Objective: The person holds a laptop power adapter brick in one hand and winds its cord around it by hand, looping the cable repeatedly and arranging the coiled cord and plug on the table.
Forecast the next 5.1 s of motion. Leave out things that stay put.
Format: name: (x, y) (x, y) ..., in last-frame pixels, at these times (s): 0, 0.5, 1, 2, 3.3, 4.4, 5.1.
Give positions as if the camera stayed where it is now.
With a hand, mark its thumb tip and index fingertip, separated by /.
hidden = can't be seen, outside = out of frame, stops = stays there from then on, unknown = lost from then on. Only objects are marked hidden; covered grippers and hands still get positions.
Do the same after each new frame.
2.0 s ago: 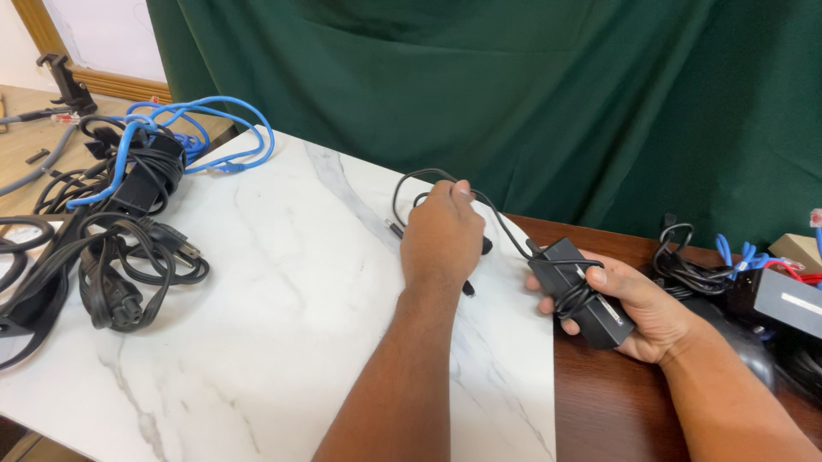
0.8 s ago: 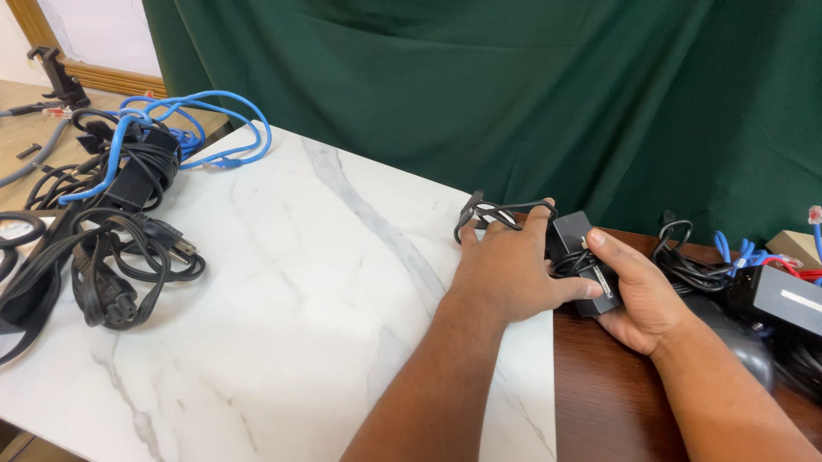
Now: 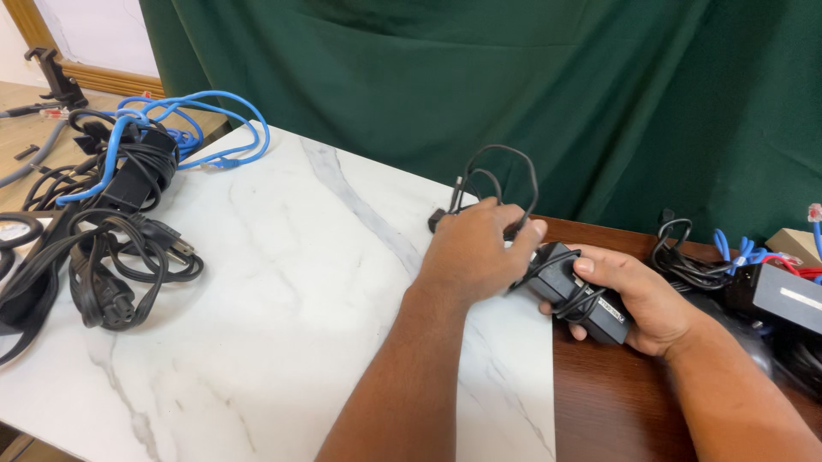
black laptop power adapter with cord: (579, 294) (581, 294) (570, 288) (571, 263) (569, 255) (607, 337) (543, 394)
left hand: (538, 223)/(522, 240) (564, 224)/(550, 246) (407, 165)/(416, 177) (553, 289)/(556, 202) (508, 217)/(477, 195) (558, 220)/(543, 220) (545, 261)/(540, 276)
right hand: (579, 259)/(542, 263) (578, 242)/(550, 268) (565, 270)/(550, 259) (586, 255)/(560, 226) (581, 244)/(559, 221) (595, 235)/(586, 269) (594, 256)/(559, 237)

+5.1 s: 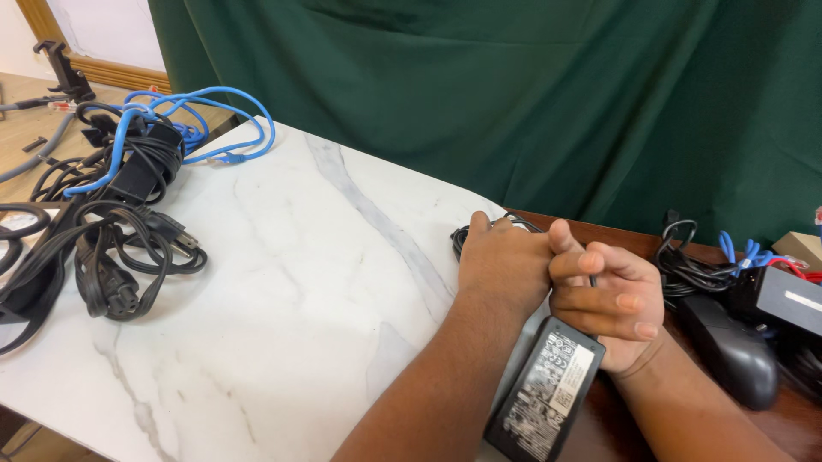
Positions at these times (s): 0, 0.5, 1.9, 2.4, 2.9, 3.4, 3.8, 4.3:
black laptop power adapter with cord: (546, 391) (609, 317) (651, 406) (629, 398) (651, 402) (649, 404) (633, 405) (649, 412)
left hand: (550, 259)/(544, 273) (574, 275)/(575, 262) (536, 226)/(530, 248) (549, 231)/(564, 199) (608, 270)/(582, 241) (574, 266)/(567, 274) (579, 242)/(571, 250) (582, 249)/(563, 260)
right hand: (599, 253)/(564, 234) (666, 214)/(638, 193) (583, 224)/(581, 296) (577, 237)/(573, 275) (607, 229)/(589, 265) (622, 224)/(565, 253) (601, 247)/(582, 272) (598, 256)/(624, 313)

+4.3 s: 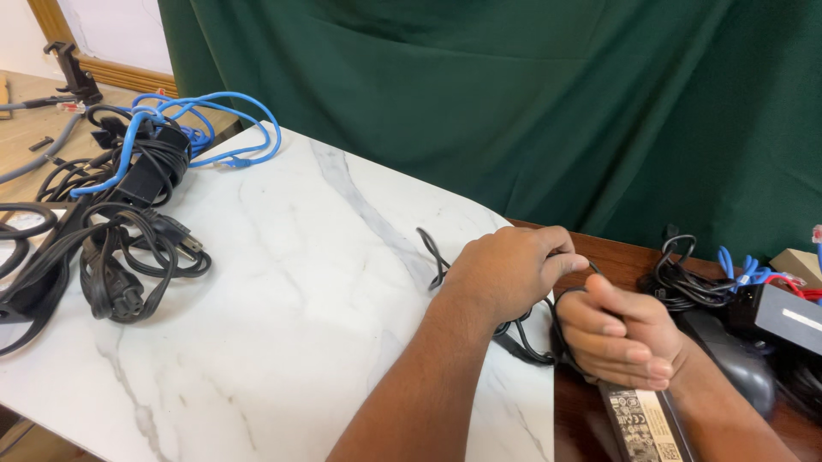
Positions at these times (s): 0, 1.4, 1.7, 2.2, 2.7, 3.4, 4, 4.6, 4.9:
black laptop power adapter with cord: (645, 424) (640, 422) (622, 416) (630, 366) (605, 368) (601, 421) (591, 393) (587, 362) (594, 372)
left hand: (581, 260)/(562, 271) (604, 252)/(577, 254) (577, 284)/(551, 299) (580, 324)/(547, 328) (574, 279)/(539, 297) (424, 167)/(399, 178) (597, 301)/(550, 242) (551, 326)/(547, 331) (553, 315)/(553, 315)
right hand: (596, 267)/(621, 325) (605, 218)/(605, 310) (679, 223)/(654, 287) (616, 227)/(578, 223) (584, 243)/(565, 236) (509, 294)/(501, 300) (564, 253)/(550, 270) (619, 229)/(598, 222) (599, 220)/(548, 254)

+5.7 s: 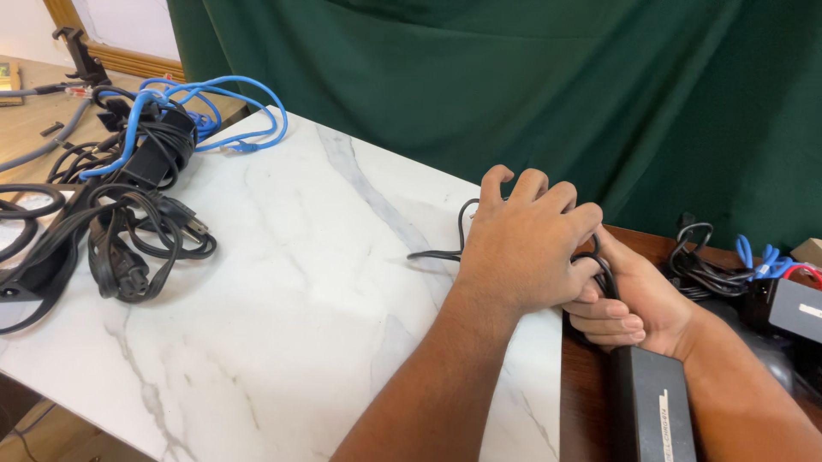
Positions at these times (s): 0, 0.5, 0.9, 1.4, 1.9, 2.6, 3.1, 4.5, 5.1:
black laptop power adapter with cord: (650, 409) (648, 408) (651, 416) (662, 426) (648, 402) (625, 408) (633, 407) (637, 413) (626, 431)
left hand: (587, 267)/(578, 239) (576, 268)/(566, 252) (558, 267)/(542, 254) (477, 195)/(477, 186) (441, 203)/(436, 218) (593, 248)/(599, 229) (608, 257)/(559, 286) (645, 268)/(646, 266) (573, 212)/(552, 264)
right hand: (596, 221)/(602, 294) (607, 221)/(600, 299) (568, 265)/(594, 310) (577, 272)/(613, 343) (671, 222)/(693, 272) (593, 249)/(606, 313) (599, 238)/(601, 304) (614, 242)/(576, 269) (589, 243)/(624, 333)

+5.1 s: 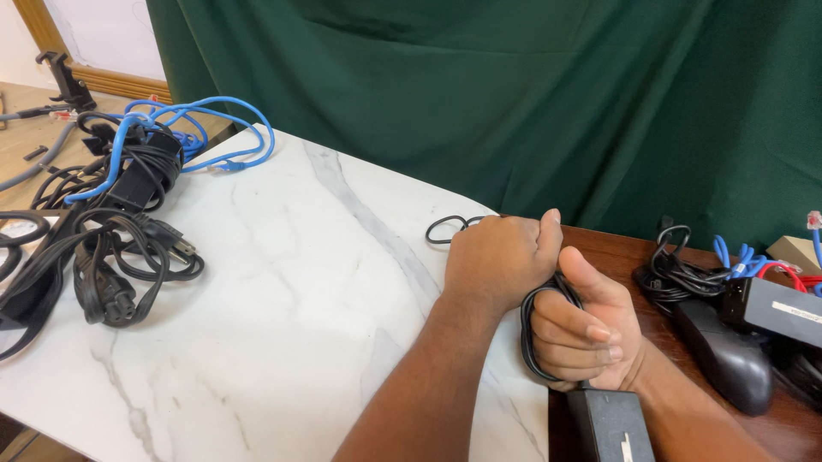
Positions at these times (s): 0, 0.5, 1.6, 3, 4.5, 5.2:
black laptop power adapter with cord: (611, 430) (595, 388) (567, 314) (591, 416) (550, 318) (597, 394)
left hand: (554, 215)/(537, 267) (538, 253)/(533, 268) (555, 255)/(542, 248) (534, 224)/(526, 222) (446, 170)/(431, 158) (572, 218)/(573, 258)
right hand: (570, 246)/(607, 333) (622, 203)/(596, 199) (606, 188)/(582, 199) (573, 207)/(614, 282) (613, 206)/(582, 205) (618, 207)/(641, 253)

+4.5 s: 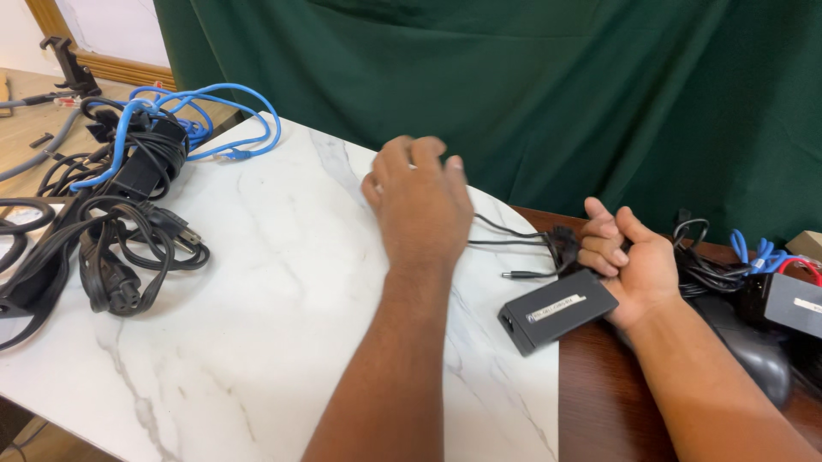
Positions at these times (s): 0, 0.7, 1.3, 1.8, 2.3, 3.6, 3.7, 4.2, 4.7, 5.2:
black laptop power adapter with cord: (557, 312) (605, 388) (598, 331) (592, 344) (602, 372) (617, 378) (621, 371) (595, 333) (601, 386) (647, 402)
left hand: (456, 160)/(441, 148) (584, 211)/(583, 251) (569, 279)/(544, 299) (579, 273)/(569, 264) (612, 292)/(566, 256) (550, 221)/(554, 230) (552, 229)/(562, 233) (560, 297)/(555, 302) (551, 264)/(566, 267) (532, 235)/(551, 242)
right hand: (624, 200)/(592, 198) (631, 200)/(654, 247) (648, 181)/(618, 202) (580, 201)/(559, 248) (589, 194)/(565, 249) (663, 195)/(709, 255) (677, 194)/(717, 252) (621, 189)/(605, 219) (561, 245)/(555, 266) (580, 207)/(593, 285)

